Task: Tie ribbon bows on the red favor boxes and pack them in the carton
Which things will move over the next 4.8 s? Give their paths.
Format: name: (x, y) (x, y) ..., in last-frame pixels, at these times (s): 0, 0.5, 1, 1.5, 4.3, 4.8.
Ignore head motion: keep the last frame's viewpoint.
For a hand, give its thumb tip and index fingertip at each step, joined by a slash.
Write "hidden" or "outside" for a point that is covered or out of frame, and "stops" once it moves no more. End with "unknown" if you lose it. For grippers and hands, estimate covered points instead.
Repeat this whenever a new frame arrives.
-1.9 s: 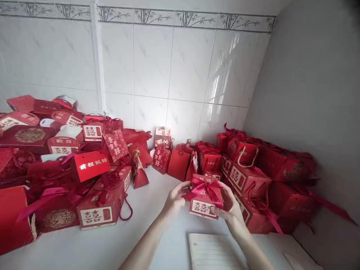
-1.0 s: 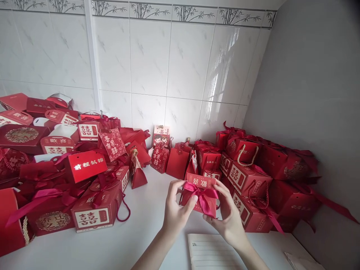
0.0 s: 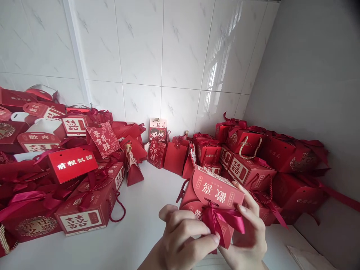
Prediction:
red favor box with cream double-happiness label and ribbon bow: (212, 206) (212, 205) (209, 205) (209, 204) hidden outside
left hand: (209, 230)/(216, 236) (209, 232)/(215, 235) (208, 228)/(217, 238) (197, 213)/(201, 218) unknown
right hand: (219, 221)/(238, 205) (217, 222)/(237, 205) (215, 222)/(234, 201) (213, 222)/(232, 197) unknown

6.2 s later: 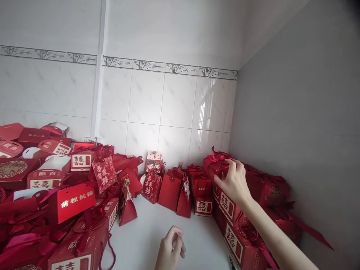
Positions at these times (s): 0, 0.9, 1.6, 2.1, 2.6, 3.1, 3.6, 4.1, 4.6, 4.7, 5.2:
small red favor box with gold rope handle and ribbon: (219, 170) (183, 239) (187, 234) (185, 231) (183, 230) (182, 235) (179, 236) stops
left hand: (183, 234)/(181, 239) (169, 217)/(178, 218) (186, 245)/(178, 219) (178, 226)/(174, 211) (178, 231)/(175, 210) (181, 239)/(174, 214) (182, 233)/(173, 211) (181, 230)/(173, 212) (182, 232)/(172, 212) stops
right hand: (216, 176)/(225, 162) (201, 259)/(200, 218) (200, 224)/(195, 216) (195, 229)/(193, 217) (202, 223)/(192, 223) (195, 233)/(199, 239) (191, 238)/(198, 245) (191, 241)/(194, 254) (191, 246)/(196, 258) (191, 248)/(195, 258) (193, 256)/(198, 262)

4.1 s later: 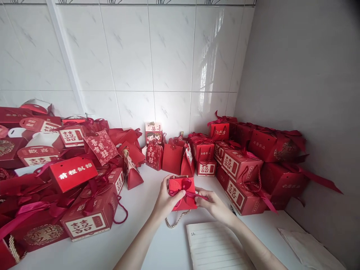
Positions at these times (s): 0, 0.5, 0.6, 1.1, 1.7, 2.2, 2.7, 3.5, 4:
left hand: (184, 190)/(175, 176) (185, 192)/(175, 176) (185, 192)/(175, 176) (184, 192)/(175, 178) (184, 191)/(174, 178) (185, 194)/(174, 181) stops
right hand: (193, 198)/(197, 207) (194, 202)/(198, 210) (194, 203)/(198, 210) (196, 209)/(201, 213) (202, 192)/(202, 198) (181, 205)/(183, 223) (181, 203)/(180, 218) (177, 214)/(183, 217) (170, 228)/(176, 241)

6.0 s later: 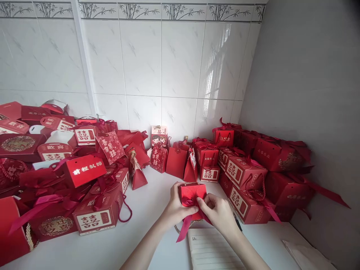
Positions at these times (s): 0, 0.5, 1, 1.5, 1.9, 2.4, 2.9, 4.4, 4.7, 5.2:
right hand: (198, 198)/(206, 210) (201, 195)/(203, 203) (200, 194)/(201, 197) (203, 192)/(203, 194) (205, 190)/(205, 193) (206, 189)/(210, 195) (191, 210)/(193, 199) (197, 209)/(191, 213) (194, 212)/(189, 216) (204, 198)/(205, 200)

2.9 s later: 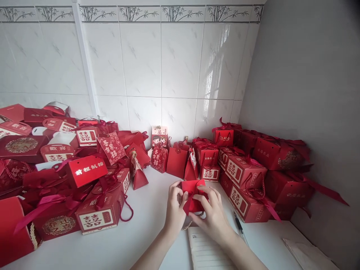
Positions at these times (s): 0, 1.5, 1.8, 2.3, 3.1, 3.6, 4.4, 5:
left hand: (185, 193)/(184, 199) (193, 196)/(181, 180) (195, 198)/(184, 183) (193, 196)/(183, 182) (194, 198)/(184, 184) (194, 196)/(184, 181) (186, 190)/(186, 183) (189, 198)/(189, 186)
right hand: (191, 210)/(193, 199) (197, 208)/(192, 213) (194, 211)/(189, 215) (204, 198)/(205, 199) (206, 221)/(216, 230) (203, 200)/(211, 209) (200, 193)/(205, 201) (203, 191)/(204, 196)

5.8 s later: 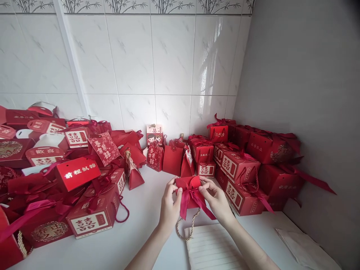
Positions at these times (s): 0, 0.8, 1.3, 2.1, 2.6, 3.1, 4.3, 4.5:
left hand: (179, 188)/(180, 194) (183, 194)/(183, 197) (181, 191)/(187, 188) (176, 189)/(181, 189) (185, 193)/(187, 195) (184, 192)/(186, 194) (184, 190)/(182, 192) (181, 189)/(180, 195)
right hand: (199, 185)/(200, 193) (198, 191)/(203, 187) (189, 205)/(187, 204) (189, 210)/(181, 214) (184, 217)/(179, 225) (181, 234)/(180, 228) (193, 192)/(196, 198) (194, 190)/(199, 198)

